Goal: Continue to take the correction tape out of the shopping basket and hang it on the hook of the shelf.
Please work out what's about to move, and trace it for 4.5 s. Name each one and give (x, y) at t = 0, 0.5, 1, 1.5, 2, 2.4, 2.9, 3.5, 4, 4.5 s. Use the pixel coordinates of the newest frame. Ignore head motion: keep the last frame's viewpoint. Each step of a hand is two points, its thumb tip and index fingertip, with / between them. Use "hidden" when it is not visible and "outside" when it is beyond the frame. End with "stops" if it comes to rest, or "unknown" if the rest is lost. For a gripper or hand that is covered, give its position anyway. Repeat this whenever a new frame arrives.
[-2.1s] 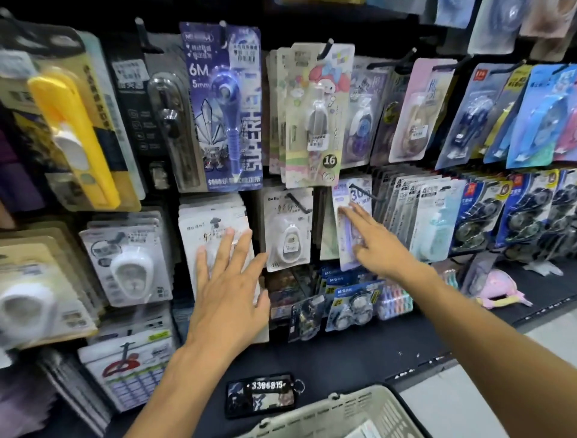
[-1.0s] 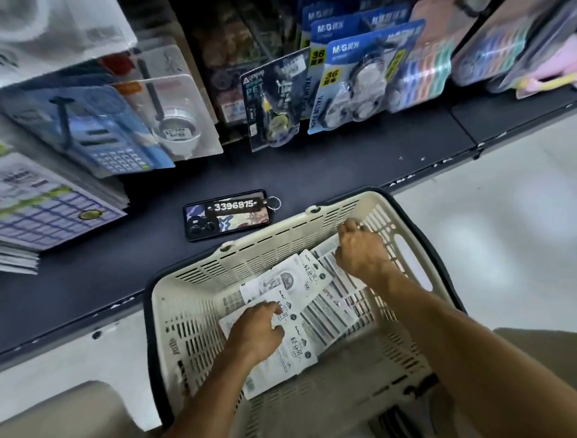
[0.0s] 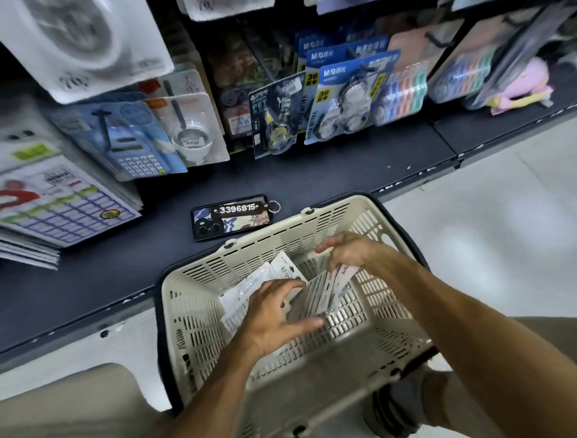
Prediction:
purple correction tape pack: (316, 296) (325, 123) hidden outside outside outside outside hidden hidden hidden
pink correction tape pack: (337, 284) (239, 112) outside outside hidden hidden outside outside outside outside
light blue correction tape pack: hidden (245, 161) (303, 170) (248, 101) (261, 104) (266, 110) (267, 129) outside outside outside
left hand: (323, 323)/(305, 283) (358, 222)/(299, 165) outside outside unknown
right hand: (327, 273)/(308, 254) (371, 40)/(342, 92) unknown

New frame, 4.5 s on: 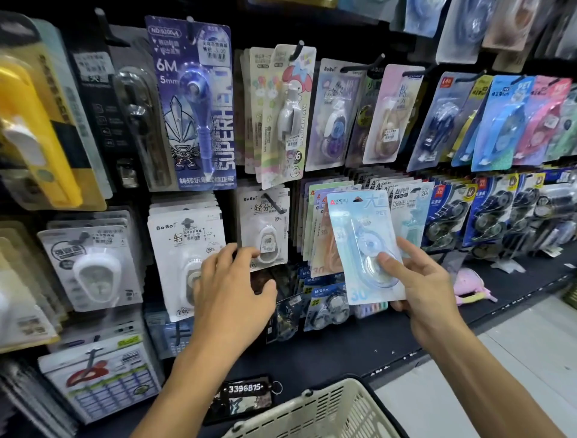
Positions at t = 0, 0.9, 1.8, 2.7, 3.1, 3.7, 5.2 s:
light blue correction tape pack: (367, 247) (350, 231) stops
white correction tape pack: hidden outside outside outside outside outside (290, 268)
white correction tape pack: hidden outside outside outside outside outside (205, 285)
white correction tape pack: hidden hidden outside outside outside outside (137, 298)
left hand: (270, 277)/(259, 248) outside outside outside outside outside (196, 298)/(188, 262)
right hand: (380, 256)/(388, 237) outside outside outside outside outside (264, 247)/(298, 198)

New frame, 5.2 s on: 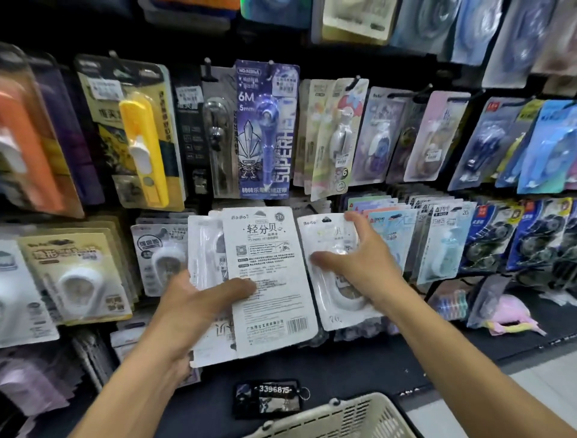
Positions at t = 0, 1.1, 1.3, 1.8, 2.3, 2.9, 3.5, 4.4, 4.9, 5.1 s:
white correction tape pack: (338, 271) (305, 232) (305, 232) hidden hidden hidden hidden hidden hidden hidden
white correction tape pack: (268, 278) (290, 274) (309, 273) (331, 264) (340, 262) (343, 268) (331, 248) (311, 213) (311, 213) hidden
white correction tape pack: (209, 284) (260, 293) (269, 294) (273, 289) (267, 284) (263, 280) (298, 262) (304, 291) (340, 271) (329, 263)
white correction tape pack: hidden hidden hidden hidden hidden hidden (244, 284) (252, 274) (244, 277) (259, 280)
left hand: (257, 289)/(247, 260) (287, 289)/(280, 269) (293, 288)/(283, 267) (293, 288)/(280, 267) (287, 285)/(271, 260) (280, 277)/(262, 258) (280, 283)/(271, 264) (315, 293)/(299, 267) (247, 265)/(245, 246) (259, 271)/(259, 249)
right hand: (311, 252)/(343, 210) (284, 290)/(280, 275) (291, 296)/(314, 250) (318, 268)/(346, 235) (335, 252)/(357, 233) (340, 256)/(359, 238) (299, 299)/(303, 301) (309, 249)/(329, 235) (349, 262)/(346, 230) (341, 253)/(338, 231)

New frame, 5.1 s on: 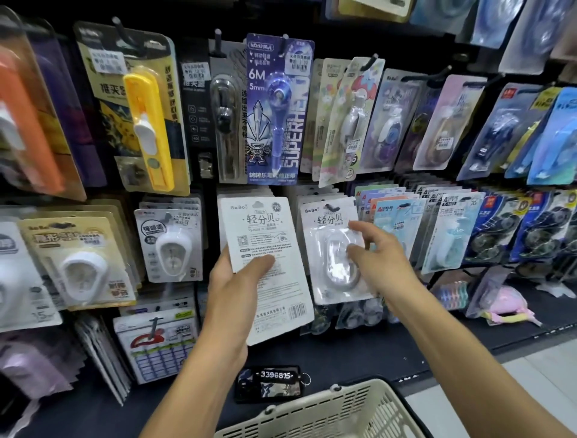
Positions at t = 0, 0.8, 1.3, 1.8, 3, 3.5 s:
white correction tape pack: (269, 266) (337, 256) (340, 256) (332, 246) (326, 245) (326, 245)
left hand: (267, 258)/(267, 236) (289, 273)/(289, 240) (278, 279)/(262, 233) (283, 285)/(267, 236) (117, 285)/(107, 259) outside
right hand: (349, 242)/(346, 219) (331, 241)/(355, 212) (340, 237)/(358, 200) (331, 236)/(337, 211) (201, 310)/(183, 268) (149, 309)/(123, 268)

